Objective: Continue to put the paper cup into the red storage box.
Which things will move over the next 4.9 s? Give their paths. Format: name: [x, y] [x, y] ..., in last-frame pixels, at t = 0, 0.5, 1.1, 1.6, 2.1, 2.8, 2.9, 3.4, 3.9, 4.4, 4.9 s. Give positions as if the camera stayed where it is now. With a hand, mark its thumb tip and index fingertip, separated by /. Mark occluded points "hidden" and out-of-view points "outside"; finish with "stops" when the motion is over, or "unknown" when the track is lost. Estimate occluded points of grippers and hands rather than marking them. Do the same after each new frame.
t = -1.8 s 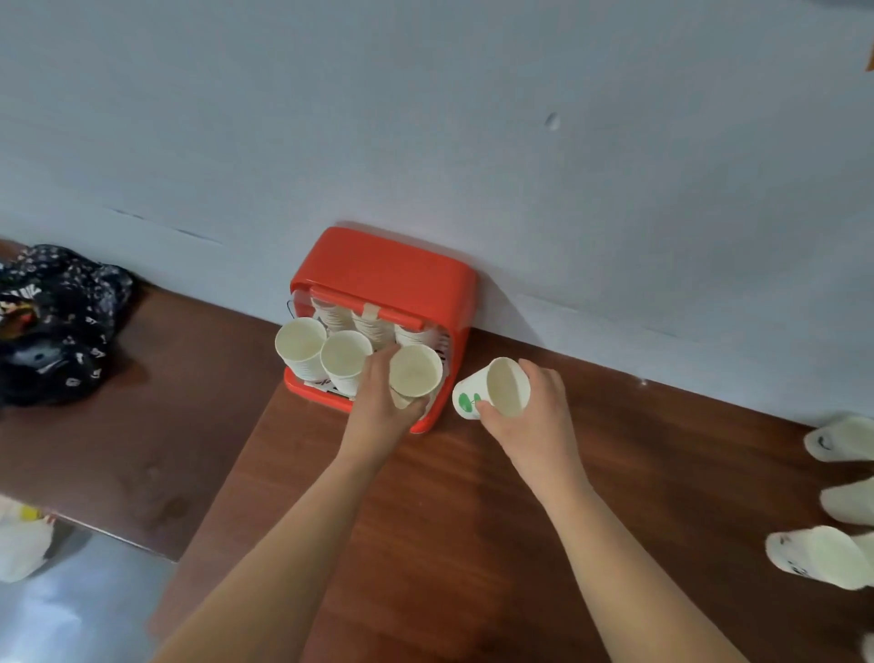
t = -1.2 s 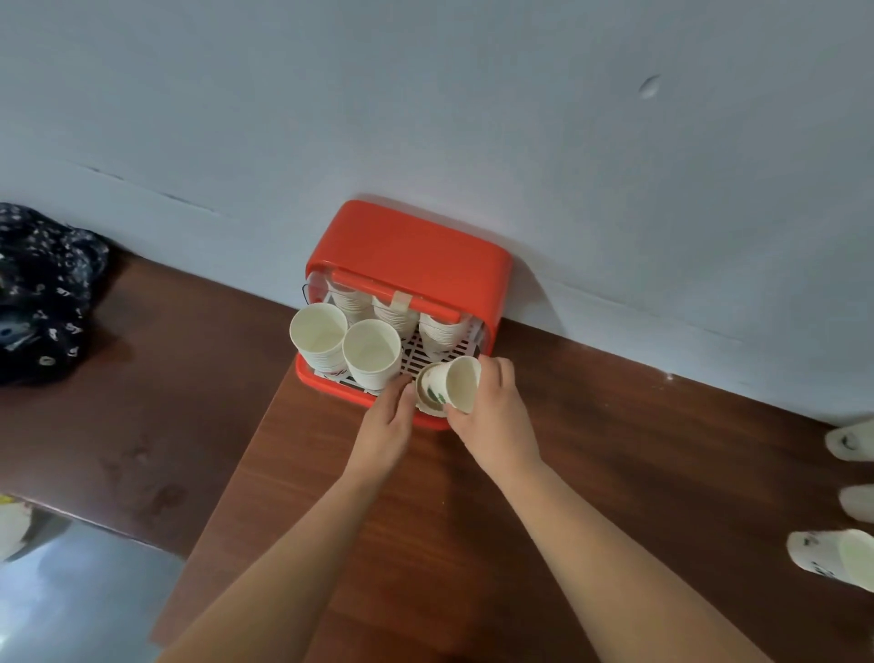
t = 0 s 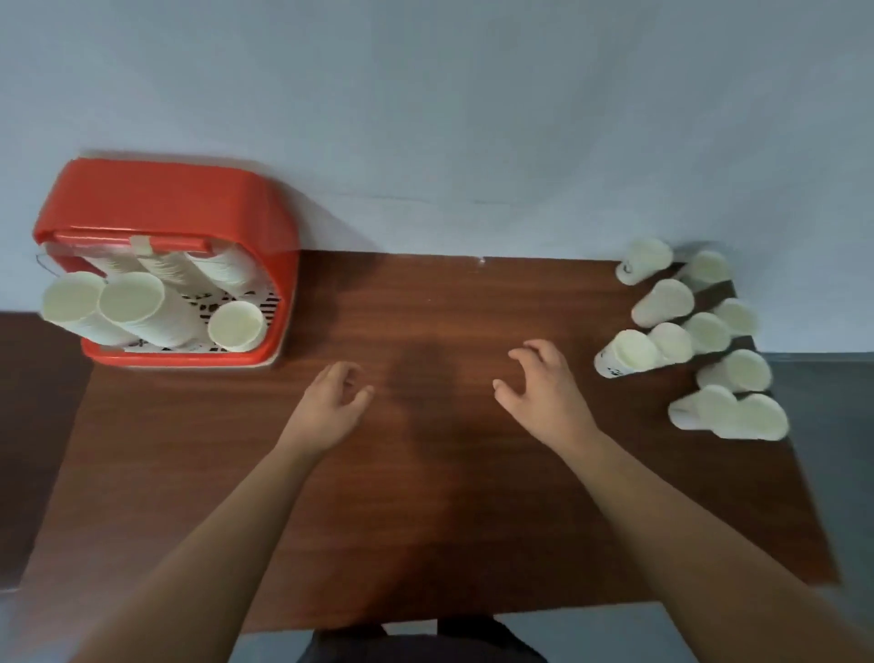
white paper cup: [625, 354] [625, 354] [629, 360] [446, 324] [202, 311] [223, 327] hidden hidden hidden hidden hidden
white paper cup: [702, 409] [702, 409] [698, 410] [557, 343] [310, 317] [206, 299] [202, 307] [209, 316] [242, 327] hidden hidden
white paper cup: [751, 418] [751, 418] [751, 418] [751, 418] [751, 418] [751, 418] [751, 418] [751, 418] [751, 418] [751, 418] [729, 418]
left hand: [370, 392]/[362, 379] [653, 378]/[631, 325] [643, 381]/[633, 332] [466, 351]/[438, 294] [235, 330]/[171, 283] [242, 351]/[212, 305] [230, 350]/[219, 312] [209, 330]/[209, 313] [425, 386]/[422, 373] [716, 384]/[680, 338] [689, 368]/[673, 330]
right hand: [498, 382]/[513, 354] [737, 425]/[774, 404] [705, 427]/[722, 394] [559, 364]/[569, 317] [308, 339]/[326, 280] [214, 323]/[229, 271] [217, 333]/[221, 281] [234, 345]/[243, 294] [529, 396]/[538, 368] [817, 428]/[860, 403] [746, 430]/[774, 403]

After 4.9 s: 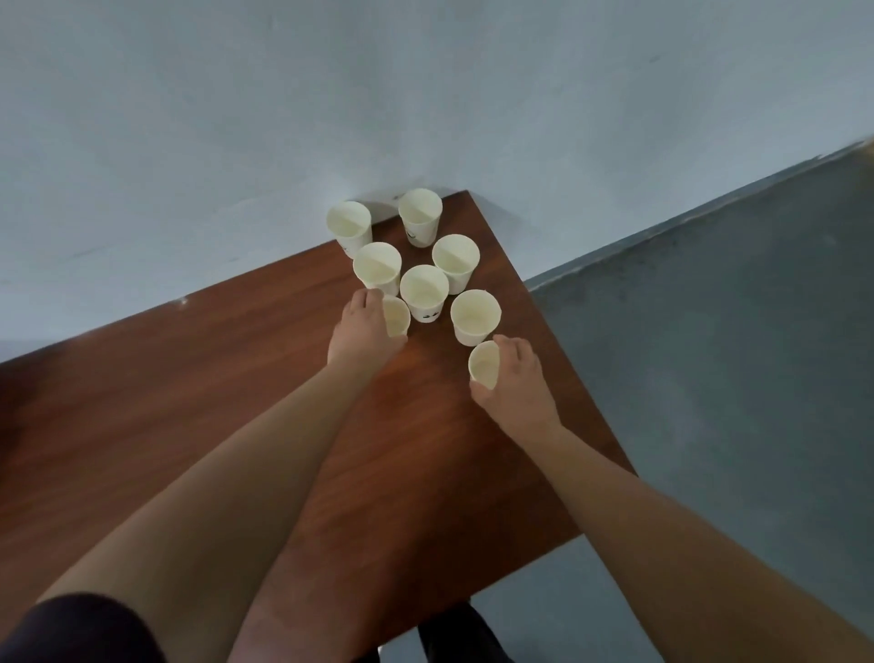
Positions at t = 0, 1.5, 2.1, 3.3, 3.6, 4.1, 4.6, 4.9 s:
white paper cup: [393, 317] outside outside hidden hidden hidden hidden hidden
white paper cup: [486, 365] outside outside outside stops
left hand: [403, 338]/[378, 301] outside outside outside [16, 530]/[17, 517] [328, 327]/[320, 308] [428, 309]/[416, 257] [438, 302]/[419, 265]
right hand: [471, 385]/[498, 339] outside outside outside [129, 464]/[158, 414] [432, 319]/[453, 285] [450, 335]/[484, 280] [465, 339]/[480, 293]

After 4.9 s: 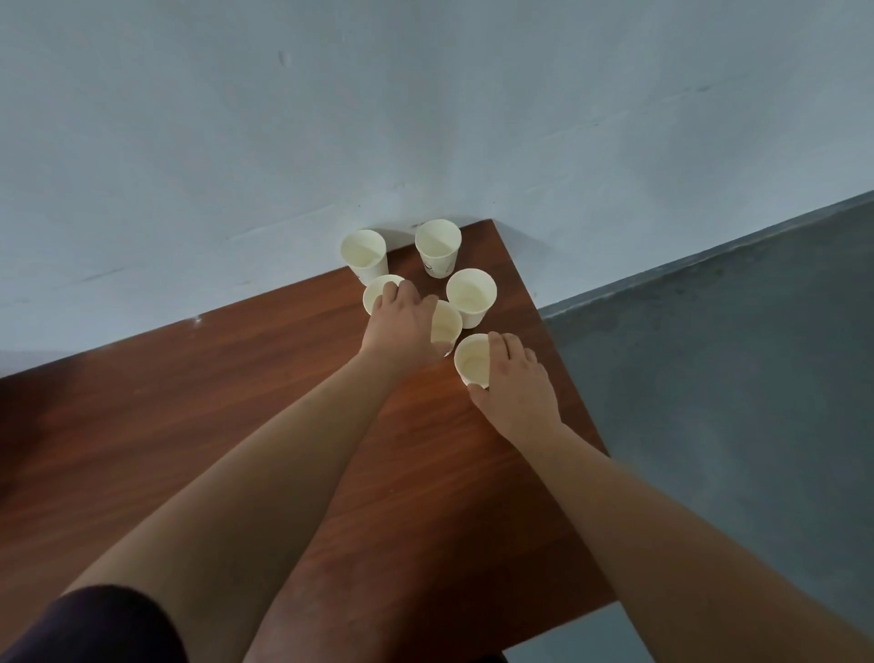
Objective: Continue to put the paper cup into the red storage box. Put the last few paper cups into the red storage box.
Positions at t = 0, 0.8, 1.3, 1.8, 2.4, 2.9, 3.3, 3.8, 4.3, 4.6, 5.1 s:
white paper cup: [445, 325] [226, 413] outside outside outside hidden hidden hidden hidden hidden hidden
white paper cup: [474, 361] [344, 398] [20, 519] outside outside outside stops
white paper cup: [382, 293] [382, 293] [382, 293] [382, 293] [382, 293] [382, 293] [382, 293] [382, 293] [382, 293] [396, 300] [328, 318]
white paper cup: [471, 295] [471, 295] [471, 295] [471, 295] [471, 295] [471, 295] [471, 295] [471, 295] [471, 295] [466, 296] [418, 304]
left hand: [446, 344]/[430, 303] [225, 442]/[175, 397] outside outside outside outside outside outside [326, 300]/[305, 269] [402, 318]/[370, 267] [337, 336]/[305, 291]
right hand: [473, 387]/[493, 338] [308, 431]/[352, 364] outside outside outside outside outside [150, 451]/[181, 399] [417, 304]/[451, 255] [439, 315]/[473, 262] [396, 319]/[414, 267]

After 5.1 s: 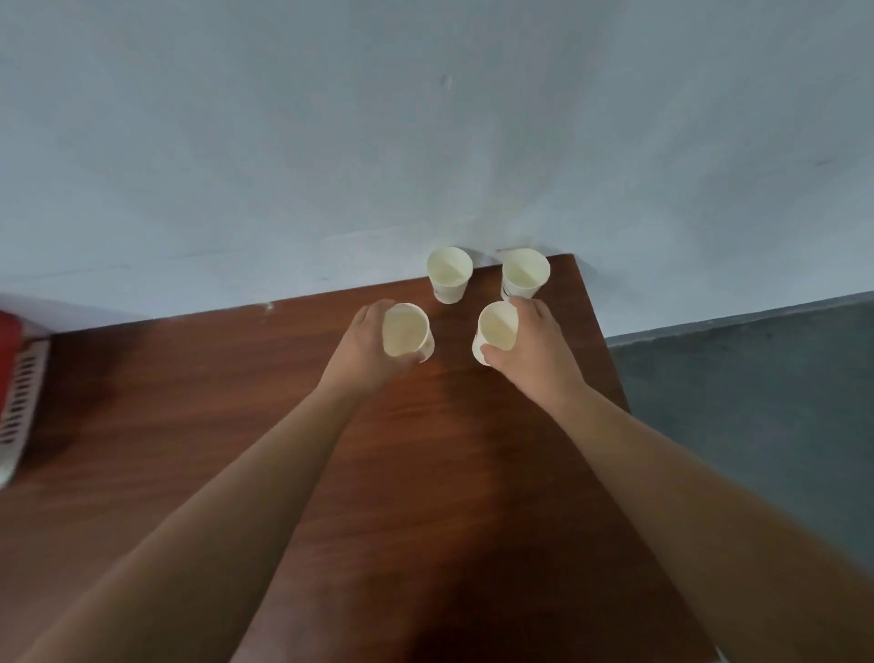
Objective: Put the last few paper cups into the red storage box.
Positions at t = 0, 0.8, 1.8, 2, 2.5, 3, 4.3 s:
white paper cup: [407, 332] outside outside hidden hidden hidden hidden
white paper cup: [496, 332] outside outside outside outside stops
white paper cup: [449, 273] [449, 273] [449, 273] [449, 273] [449, 273] [449, 273] [420, 299]
white paper cup with blue logo: [523, 273] [523, 273] [523, 273] [523, 273] [523, 273] [523, 273] [465, 307]
left hand: [420, 355]/[393, 303] outside outside outside outside [160, 447]/[165, 433] [431, 312]/[409, 267]
right hand: [484, 349]/[509, 299] outside outside outside outside [312, 442]/[332, 399] [465, 321]/[471, 273]

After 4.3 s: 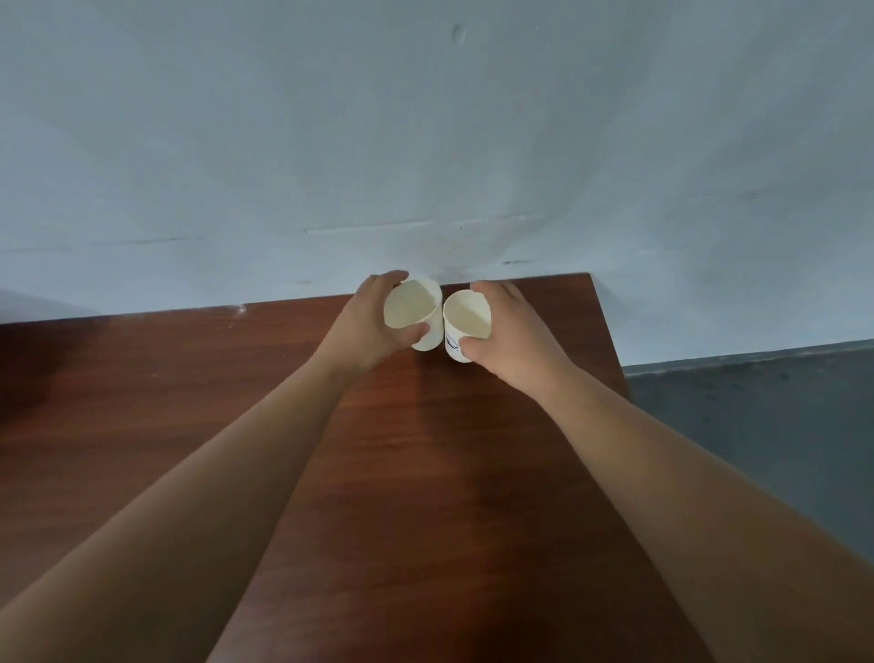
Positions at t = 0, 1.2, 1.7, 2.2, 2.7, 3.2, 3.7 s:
white paper cup: [414, 312] outside outside outside hidden hidden hidden
white paper cup with blue logo: [466, 324] outside outside outside outside outside outside
left hand: [425, 326]/[404, 273] outside outside outside outside outside outside
right hand: [464, 341]/[475, 284] outside outside outside outside outside outside

